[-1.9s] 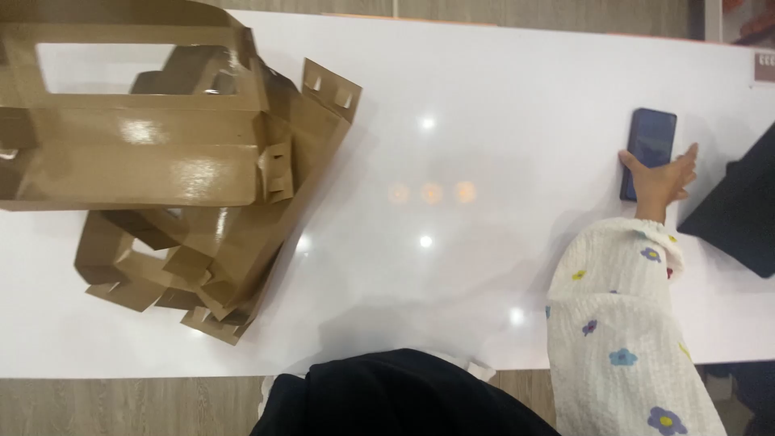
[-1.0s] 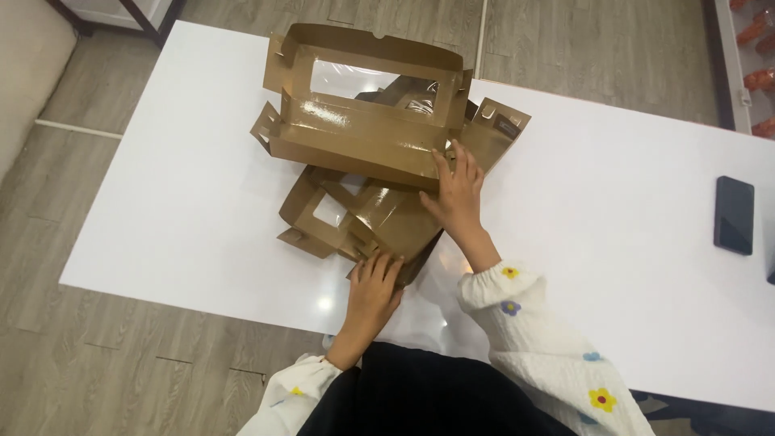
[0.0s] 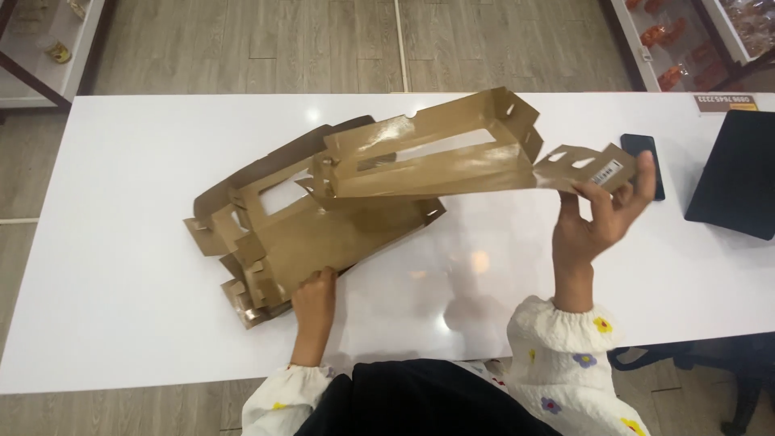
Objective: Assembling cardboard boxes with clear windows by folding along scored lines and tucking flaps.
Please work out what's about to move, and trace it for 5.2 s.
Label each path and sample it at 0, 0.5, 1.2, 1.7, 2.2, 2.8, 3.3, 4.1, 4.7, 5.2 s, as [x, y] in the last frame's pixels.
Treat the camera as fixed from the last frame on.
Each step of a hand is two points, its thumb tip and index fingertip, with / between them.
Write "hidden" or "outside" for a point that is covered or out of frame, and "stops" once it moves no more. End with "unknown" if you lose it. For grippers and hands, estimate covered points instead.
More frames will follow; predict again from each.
brown cardboard window box: [442, 155] [452, 217] [475, 228] [462, 241] [452, 236] [461, 226] [474, 222] [489, 221] [491, 221] [485, 217]
stack of unfolded cardboard boxes: [309, 228] [244, 219] [248, 212] stops
left hand: [329, 278]/[329, 281] [259, 288]/[252, 280] [426, 273]/[382, 256] [404, 297]/[370, 272] [371, 306]/[349, 285] [349, 273]/[346, 260] [386, 278]/[397, 259] [435, 299]/[427, 289] [417, 299]/[408, 283] [423, 301]/[397, 275]
right hand: [568, 170]/[572, 185] [552, 265]/[557, 273] [570, 285]/[577, 273] [558, 289]/[570, 272] [556, 289]/[557, 273] [599, 295]/[597, 292] [422, 299]/[428, 275] [445, 321]/[456, 320] [461, 314]/[462, 317] [451, 301]/[459, 313]

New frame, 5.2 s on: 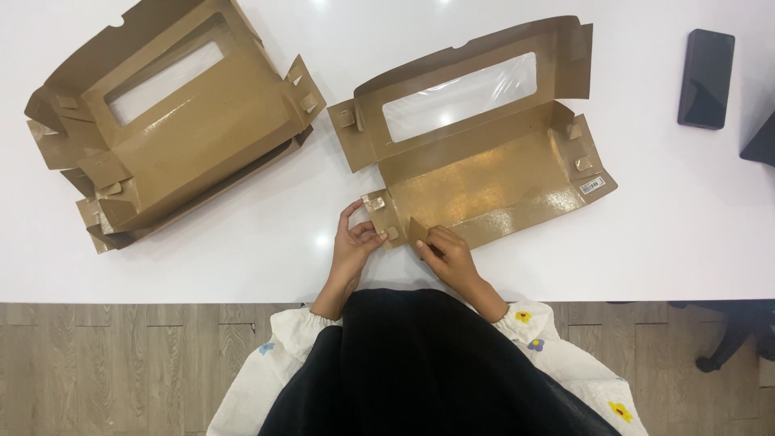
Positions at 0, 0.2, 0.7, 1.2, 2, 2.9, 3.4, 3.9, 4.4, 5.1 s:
brown cardboard window box: [475, 139] [475, 137] [504, 152] [512, 145] [463, 138] [487, 129] [494, 133] [517, 152] [514, 172] [517, 191]
left hand: [385, 237]/[360, 203] [384, 236]/[366, 208] [391, 236]/[399, 226] [413, 201]/[412, 215] [399, 229]/[394, 223] [398, 219]/[398, 222] [405, 224]/[409, 225] [411, 224]/[412, 225] [408, 226]/[407, 229] [404, 232]/[398, 232]
right hand: [416, 240]/[425, 253] [414, 242]/[423, 251] [418, 230]/[426, 234] [430, 232]/[436, 240] [411, 248]/[410, 244] [410, 221]/[409, 220] [414, 225]/[411, 225] [413, 231]/[419, 221] [407, 234]/[418, 223] [401, 241]/[408, 225]

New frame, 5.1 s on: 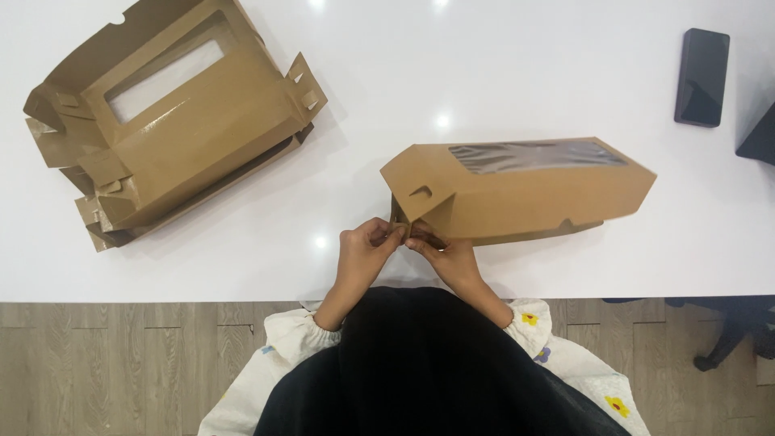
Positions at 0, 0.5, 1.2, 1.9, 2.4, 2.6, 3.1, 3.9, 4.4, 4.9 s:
brown cardboard window box: [515, 190] [518, 187] [507, 201] [501, 200] [490, 195] [485, 203] [472, 208] [472, 199] [471, 199] [438, 165]
left hand: [404, 232]/[398, 232] [401, 222]/[402, 222] [401, 227]/[401, 227] [390, 227]/[392, 229] [380, 228]/[381, 231] [375, 227]/[376, 231] [367, 237]/[360, 221] [353, 230]/[361, 211] [356, 221]/[358, 203] [329, 210]/[323, 197]
right hand: [401, 241]/[407, 225] [405, 230]/[411, 219] [392, 232]/[417, 214] [368, 237]/[393, 225] [384, 239]/[383, 233] [382, 244]/[371, 244] [448, 224]/[458, 228] [617, 184]/[621, 174] [544, 261]/[547, 258] [541, 224]/[535, 214]

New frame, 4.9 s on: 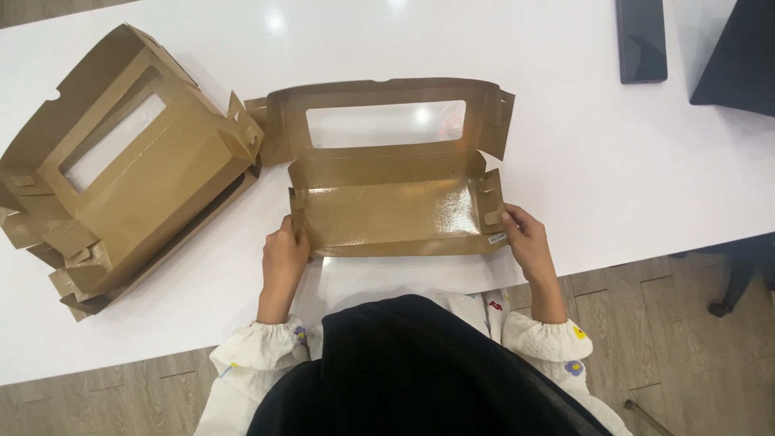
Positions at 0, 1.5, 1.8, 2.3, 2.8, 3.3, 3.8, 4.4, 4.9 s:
brown cardboard window box: [394, 172] [412, 160] [440, 177] [439, 187] [445, 207] [451, 229] stops
left hand: [296, 235]/[289, 223] [330, 229]/[308, 198] [335, 242]/[333, 204] [341, 231]/[335, 210] [333, 227]/[336, 230] [339, 242]/[341, 247] [337, 251]/[345, 255] stops
right hand: [503, 211]/[498, 202] [504, 227]/[535, 183] [403, 199]/[391, 181] [342, 186]/[345, 187] [360, 219]/[358, 211] [349, 243]/[349, 242] [347, 256]/[350, 246] [346, 254]/[348, 253] [341, 262]/[345, 249]

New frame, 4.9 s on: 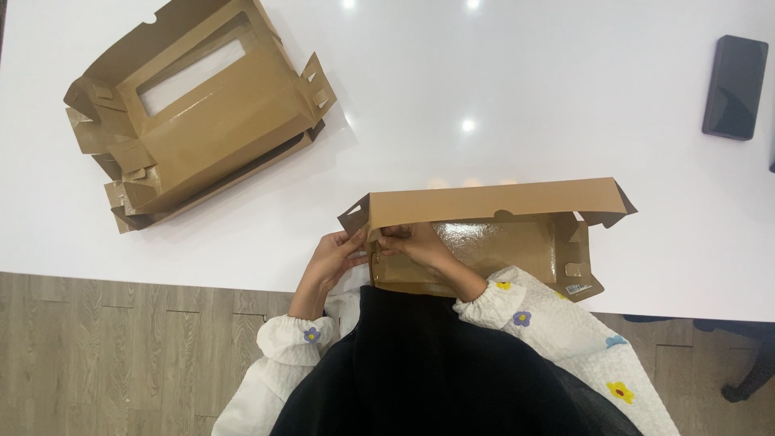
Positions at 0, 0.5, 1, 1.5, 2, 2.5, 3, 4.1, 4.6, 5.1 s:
brown cardboard window box: [487, 234] [489, 241] [491, 248] [492, 244] [491, 246] [490, 233] [476, 167] [489, 200] [501, 178] [482, 148]
left hand: [370, 229]/[375, 236] [364, 236]/[367, 244] [376, 231]/[374, 233] [375, 226]/[375, 226] [384, 233]/[375, 219] [382, 235]/[373, 208] [389, 235]/[368, 198] [382, 190]/[375, 190] [399, 198]/[391, 164] [365, 139]/[364, 143]
right hand: [376, 241]/[381, 230] [368, 247]/[390, 225] [372, 240]/[390, 227] [376, 240]/[384, 240] [378, 233]/[383, 235] [364, 215]/[388, 196] [372, 203]/[374, 199] [389, 206]/[397, 206] [385, 210]/[394, 210] [385, 222]/[399, 233]

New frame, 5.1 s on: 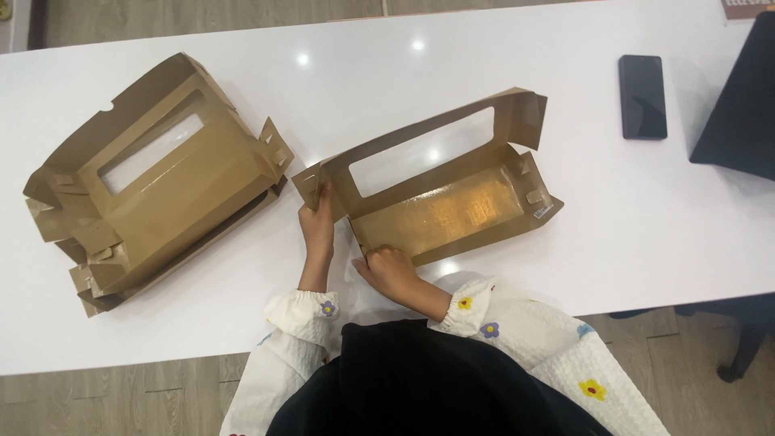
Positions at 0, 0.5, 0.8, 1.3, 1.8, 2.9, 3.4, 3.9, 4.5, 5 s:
brown cardboard window box: [436, 179] [433, 186] [445, 215] [437, 235] [436, 231] [419, 229] [391, 216] [369, 222] [359, 228] [363, 228]
left hand: [327, 186]/[328, 189] [359, 241]/[328, 233] [345, 258]/[337, 235] [342, 252]/[330, 226] [337, 252]/[321, 232] [365, 229]/[338, 216] [404, 282]/[399, 264] [475, 248]/[452, 243] [468, 287]/[464, 273] [461, 270]/[460, 274]
right hand: [357, 261]/[373, 270] [398, 249]/[391, 244] [362, 256]/[349, 236] [355, 247]/[354, 225] [348, 248]/[353, 229] [518, 257]/[531, 245] [500, 247]/[496, 242] [467, 270]/[478, 240] [470, 260]/[465, 258] [468, 248]/[465, 250]

